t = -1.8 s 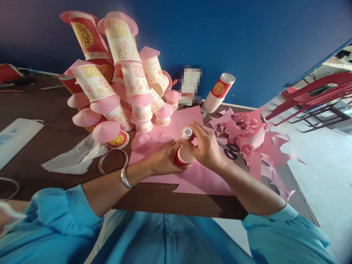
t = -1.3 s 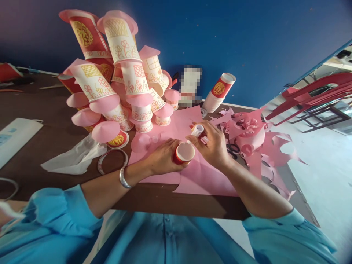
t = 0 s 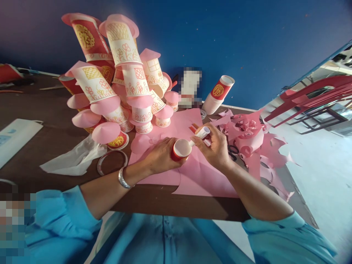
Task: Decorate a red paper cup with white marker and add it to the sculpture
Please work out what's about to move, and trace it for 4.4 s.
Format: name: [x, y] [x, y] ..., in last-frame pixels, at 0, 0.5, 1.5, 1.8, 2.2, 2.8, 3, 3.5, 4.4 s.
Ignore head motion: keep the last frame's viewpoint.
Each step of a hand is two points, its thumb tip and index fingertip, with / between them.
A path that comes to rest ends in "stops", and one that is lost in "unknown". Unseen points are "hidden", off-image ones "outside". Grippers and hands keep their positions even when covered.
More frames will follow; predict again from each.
short red paper cup: [181, 150] [180, 148] [178, 145] stops
white glue tube: [201, 134] [202, 134] [200, 140] [201, 141] [200, 141] [201, 141] [199, 142] [196, 147] [192, 152]
right hand: [191, 135]/[197, 136] [193, 134]/[198, 136] [190, 141]/[194, 142] [191, 142]/[195, 141] [189, 143]/[194, 144] [191, 142]/[194, 142] [189, 143]/[193, 143] [186, 146]/[190, 146] [180, 153]/[184, 151]

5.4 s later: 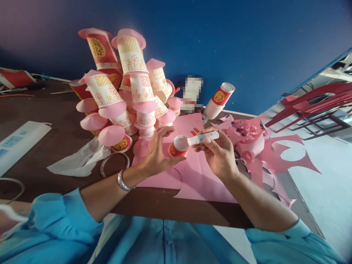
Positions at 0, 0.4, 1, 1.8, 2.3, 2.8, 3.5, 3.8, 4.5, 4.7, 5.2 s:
white glue tube: [203, 137] [185, 157] [180, 150] [180, 151] [180, 152] [179, 153] [182, 151] [188, 145] [180, 152] [180, 153] [190, 151]
small clear glue cap: hidden hidden hidden hidden hidden hidden hidden [160, 133] [164, 144] [167, 146] hidden
left hand: [186, 157]/[175, 130] [185, 161]/[189, 154] [185, 157]/[182, 146] [185, 157]/[181, 147] [186, 158]/[181, 149] [185, 159]/[182, 147] [152, 144]/[155, 142] [162, 137]/[162, 135] [166, 146]/[166, 140] [169, 149]/[167, 143] [165, 152]/[166, 128]
right hand: [205, 138]/[203, 135] [194, 148]/[186, 157] [193, 156]/[190, 143] [193, 157]/[194, 148] [193, 155]/[190, 148] [190, 157]/[185, 155] [194, 156]/[189, 152] [196, 151]/[192, 146] [188, 157]/[183, 153] [189, 158]/[184, 155] [190, 158]/[191, 154]

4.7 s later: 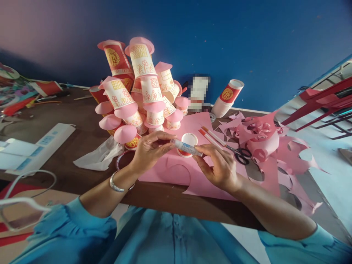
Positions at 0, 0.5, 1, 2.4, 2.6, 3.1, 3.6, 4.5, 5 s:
white glue tube: [188, 148] [197, 147] [214, 147] [223, 149] stops
pink paper cone: hidden hidden [157, 145] [166, 171] [167, 180] [162, 187] [162, 188] [179, 171] [192, 138]
left hand: [177, 144]/[176, 139] [174, 147]/[174, 125] [153, 151]/[156, 141] [161, 183]/[165, 164] [161, 188]/[165, 175] [145, 193]/[149, 194] [144, 198]/[149, 193] [177, 173]/[169, 177] [187, 136]/[177, 141]
right hand: [197, 154]/[192, 150] [198, 154]/[199, 150] [217, 149]/[222, 148] [186, 174]/[185, 171] [176, 183]/[176, 176] [166, 184]/[165, 184] [161, 218]/[156, 188] [186, 190]/[181, 171] [202, 138]/[204, 149]

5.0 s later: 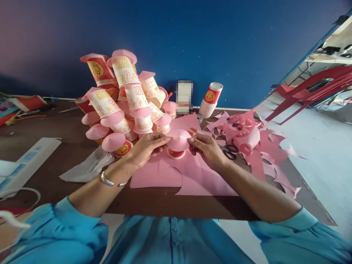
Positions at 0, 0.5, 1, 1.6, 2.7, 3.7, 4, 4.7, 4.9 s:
right hand: [187, 138]/[191, 149] [184, 140]/[189, 150] [183, 142]/[189, 150] [183, 142]/[189, 150] [183, 141]/[188, 149] [183, 139]/[187, 149] [183, 140]/[188, 148] [181, 143]/[187, 149] [183, 139]/[188, 149]

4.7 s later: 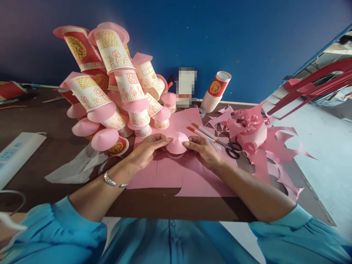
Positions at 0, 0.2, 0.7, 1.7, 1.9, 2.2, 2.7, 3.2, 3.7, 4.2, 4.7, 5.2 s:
short red paper cup: [175, 155] [175, 155] [175, 155] [175, 155] hidden hidden hidden hidden hidden [173, 163] [173, 166] [174, 167]
pink paper cone: [177, 143] [177, 143] [177, 143] [177, 149] [177, 150] [177, 150] [179, 149] [179, 149] [178, 150] [180, 153] stops
left hand: [173, 137]/[164, 144] [174, 141]/[165, 144] [178, 147]/[166, 145] [181, 155]/[175, 142] [182, 154]/[176, 143] [182, 156]/[177, 143] [181, 161]/[182, 133] [179, 159]/[182, 133] [180, 169]/[179, 138] [183, 164]/[178, 145] [181, 163]/[178, 144] [185, 170]/[177, 141]
right hand: [183, 142]/[189, 148] [185, 137]/[189, 147] [185, 137]/[190, 148] [182, 138]/[183, 142] [182, 137]/[183, 140] [181, 138]/[181, 139] [184, 155]/[180, 130] [181, 155]/[177, 133] [177, 158]/[182, 128] [172, 158]/[181, 125] [168, 159]/[182, 126] [177, 158]/[190, 124]

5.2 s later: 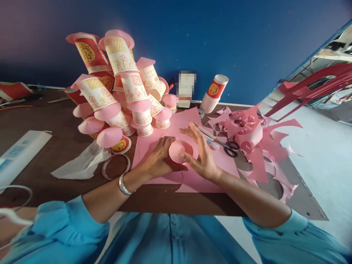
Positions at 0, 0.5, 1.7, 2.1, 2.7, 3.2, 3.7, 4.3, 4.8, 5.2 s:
left hand: [185, 168]/[177, 139] [186, 186]/[184, 133] [179, 175]/[179, 133] [179, 175]/[179, 134] unknown
right hand: [178, 155]/[190, 123] [178, 158]/[191, 128] [180, 157]/[194, 128] [181, 156]/[194, 128] [180, 157]/[195, 128] [186, 153]/[198, 125] [180, 157]/[190, 129] [177, 161]/[188, 129] [195, 139]/[195, 125] [191, 140]/[189, 131]

